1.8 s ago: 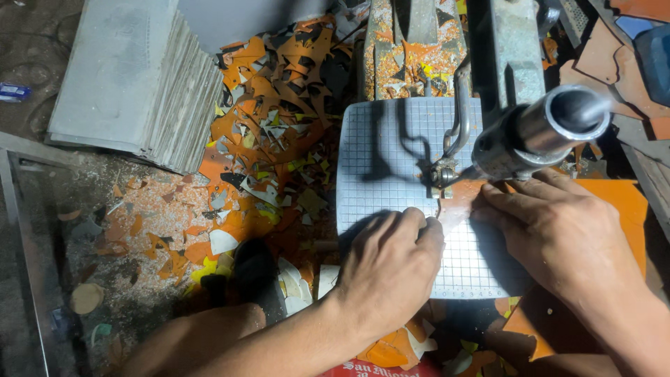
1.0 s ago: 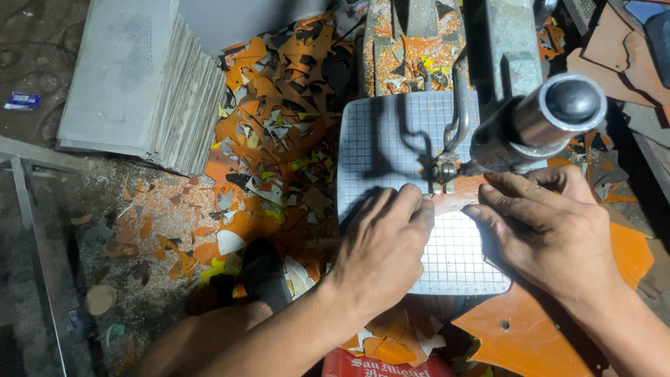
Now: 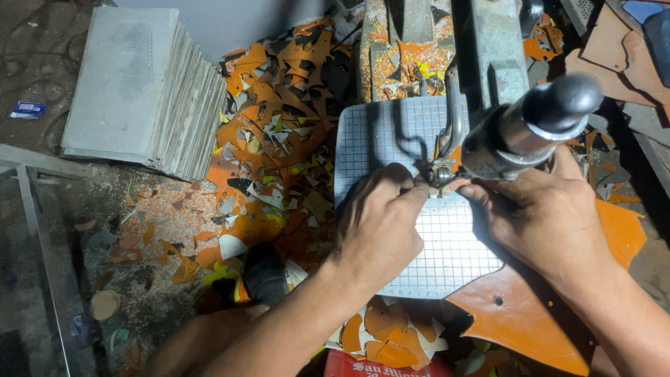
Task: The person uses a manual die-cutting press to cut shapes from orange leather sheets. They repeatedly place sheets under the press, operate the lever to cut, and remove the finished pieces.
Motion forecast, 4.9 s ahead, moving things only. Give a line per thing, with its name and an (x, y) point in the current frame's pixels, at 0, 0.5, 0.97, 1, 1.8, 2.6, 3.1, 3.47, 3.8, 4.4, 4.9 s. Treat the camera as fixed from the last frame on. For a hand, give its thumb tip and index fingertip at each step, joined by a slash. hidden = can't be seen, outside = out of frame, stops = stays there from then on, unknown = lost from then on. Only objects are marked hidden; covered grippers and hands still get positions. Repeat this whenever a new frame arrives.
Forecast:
large orange sheet with holes and cutouts: (544, 283) (553, 214) (553, 184) (546, 196) (535, 191) (415, 72) (339, 139) (351, 233) (411, 283) (462, 262) (448, 291)
small rounded orange cut piece: hidden hidden (511, 259) (488, 292) hidden hidden hidden hidden hidden hidden hidden
left hand: (402, 213)/(423, 186) (392, 164)/(418, 143) (410, 152)/(400, 154) (408, 153)/(399, 152) (375, 196)/(375, 173) (349, 136)/(343, 92) (281, 230)/(263, 226) (282, 336)/(265, 315) outside/(362, 336) (387, 294)/(396, 254) (395, 371)/(416, 288)
right hand: (468, 194)/(473, 175) (489, 167)/(489, 148) (570, 257)/(537, 236) (561, 297)/(523, 273) (557, 235)/(581, 223) (536, 113)/(546, 88) (566, 146)/(580, 138) (511, 296)/(511, 264) (481, 348)/(489, 269) (519, 301)/(531, 226) (505, 337)/(506, 268)

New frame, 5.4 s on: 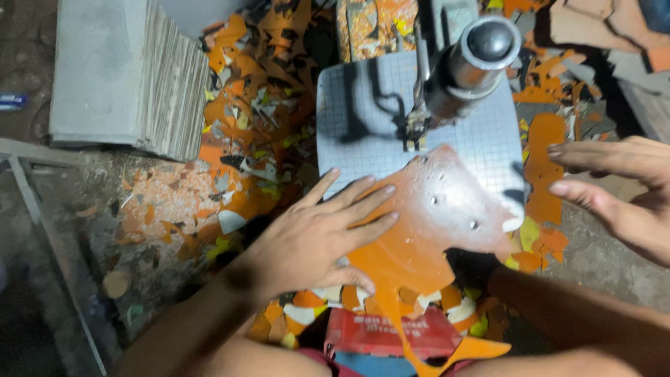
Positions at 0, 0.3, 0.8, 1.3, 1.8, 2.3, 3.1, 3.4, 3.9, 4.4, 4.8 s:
large orange sheet with holes and cutouts: (424, 220) (427, 211) (422, 212) (428, 206) (428, 207) (435, 209) (427, 216) (419, 224) (417, 224) (419, 220) (420, 220)
left hand: (368, 292)/(393, 213) (376, 282)/(400, 202) (347, 237)/(359, 200) (359, 246)/(368, 209) (355, 238)/(366, 205) (349, 235)/(366, 206) (320, 226)/(353, 213) (337, 257)/(346, 225) stops
right hand: (556, 190)/(557, 160) (509, 236)/(503, 193) (480, 266)/(474, 200) (493, 232)/(473, 191) (494, 232)/(477, 190) (517, 247)/(493, 180) (488, 255)/(477, 202) (484, 262)/(471, 208) (528, 257)/(510, 191) (520, 245)/(507, 186) (521, 242)/(518, 190)

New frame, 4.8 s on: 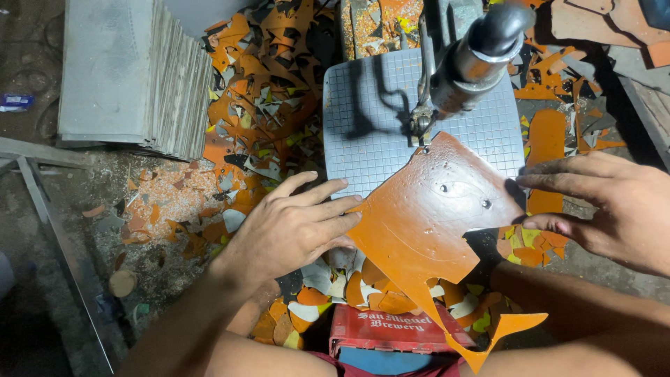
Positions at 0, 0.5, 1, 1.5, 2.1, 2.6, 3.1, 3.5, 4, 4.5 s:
large orange sheet with holes and cutouts: (429, 209) (431, 206) (436, 199) (451, 187) (457, 194) (442, 240) (416, 286) (456, 218) (465, 153) (465, 145)
left hand: (350, 249)/(353, 215) (353, 245)/(358, 215) (349, 214)/(367, 199) (368, 178)/(389, 164) (387, 195)/(389, 166) (395, 283)/(391, 200) (361, 264)/(354, 249) (416, 327)/(410, 314) (360, 170)/(386, 158) (385, 166)/(395, 150)
right hand: (529, 230)/(526, 179) (528, 236)/(522, 174) (435, 279)/(461, 176) (483, 264)/(492, 176) (501, 253)/(491, 175) (513, 272)/(517, 214) (518, 278)/(510, 225) (452, 291)/(452, 210) (486, 231)/(463, 172) (469, 218)/(469, 165)

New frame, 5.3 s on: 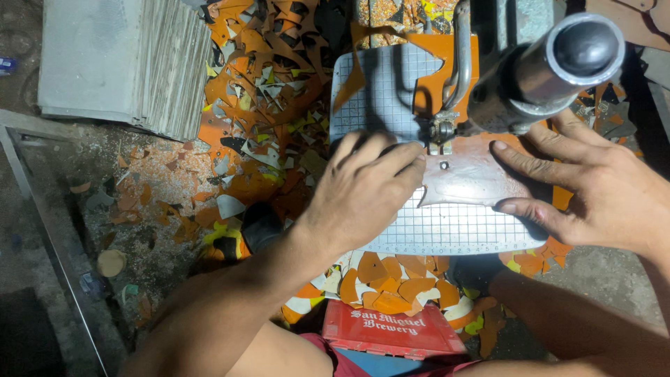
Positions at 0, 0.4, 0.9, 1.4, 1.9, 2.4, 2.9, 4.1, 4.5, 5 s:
large orange sheet with holes and cutouts: (476, 147) (488, 151) (492, 154) (490, 152) (492, 146) (473, 140) (476, 133) (419, 79) (427, 78) (419, 79)
left hand: (404, 176)/(418, 164) (396, 162)/(416, 148) (390, 137)/(409, 143) (398, 130)/(407, 123) (402, 136)/(405, 130) (394, 159)/(420, 149) (383, 151)/(417, 149) (430, 188)/(408, 171) (410, 189)/(414, 165) (411, 186)/(407, 166)
right hand: (515, 210)/(505, 147) (488, 221)/(495, 166) (504, 236)/(499, 188) (498, 230)/(495, 187) (499, 219)/(502, 181) (536, 160)/(531, 150) (477, 205)/(522, 143) (507, 154)/(508, 124) (483, 172)/(486, 145) (475, 157)/(492, 143)

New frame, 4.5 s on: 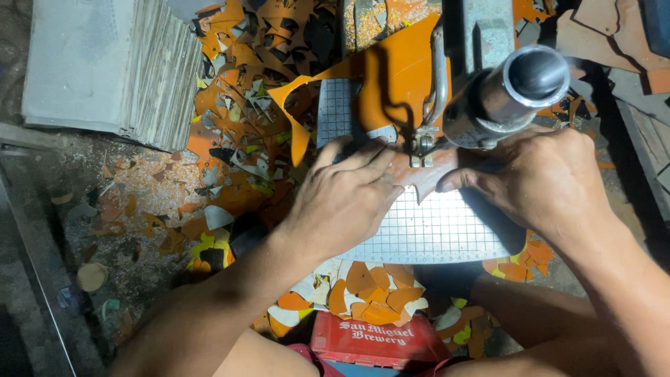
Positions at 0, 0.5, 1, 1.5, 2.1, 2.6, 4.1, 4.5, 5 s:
large orange sheet with holes and cutouts: (408, 89) (402, 90) (390, 88) (405, 77) (426, 89) (455, 145) (487, 177) (480, 179) (480, 175)
left hand: (392, 195)/(397, 172) (394, 192)/(390, 173) (415, 190)/(397, 178) (396, 173)/(392, 170) (383, 144)/(397, 145) (378, 121)/(393, 131) (397, 195)/(406, 151) (392, 180)/(411, 143) (392, 166)/(409, 137)
right hand: (462, 179)/(464, 154) (454, 165)/(469, 152) (462, 156)/(460, 124) (446, 159)/(467, 127) (463, 174)/(485, 151) (463, 183)/(489, 158) (486, 256)/(472, 185) (482, 249)/(473, 176) (481, 238)/(476, 161)

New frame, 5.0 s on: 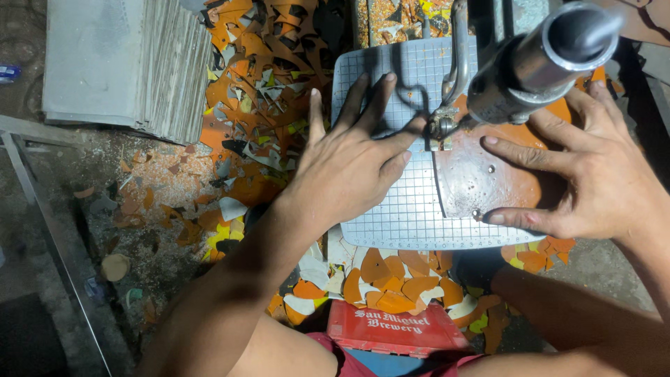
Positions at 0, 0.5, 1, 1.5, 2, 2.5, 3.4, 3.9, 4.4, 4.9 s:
large orange sheet with holes and cutouts: (497, 162) (497, 157) (494, 154) (497, 146) (496, 143) (496, 141) (496, 140) (495, 145) (497, 157) (498, 167)
left hand: (403, 157)/(421, 125) (401, 144)/(425, 121) (402, 139)/(425, 114) (409, 127)/(421, 113) (410, 117)/(434, 93) (423, 211)/(422, 185) (410, 215)/(418, 166) (408, 206)/(421, 155) (405, 198)/(419, 151) (402, 196)/(416, 146)
right hand: (499, 229)/(492, 148) (497, 219)/(497, 141) (486, 214)/(493, 135) (485, 210)/(495, 131) (477, 204)/(501, 128) (468, 198)/(503, 127) (459, 190)/(505, 125) (447, 183)/(505, 126) (455, 221)/(500, 134) (464, 222)/(483, 149)

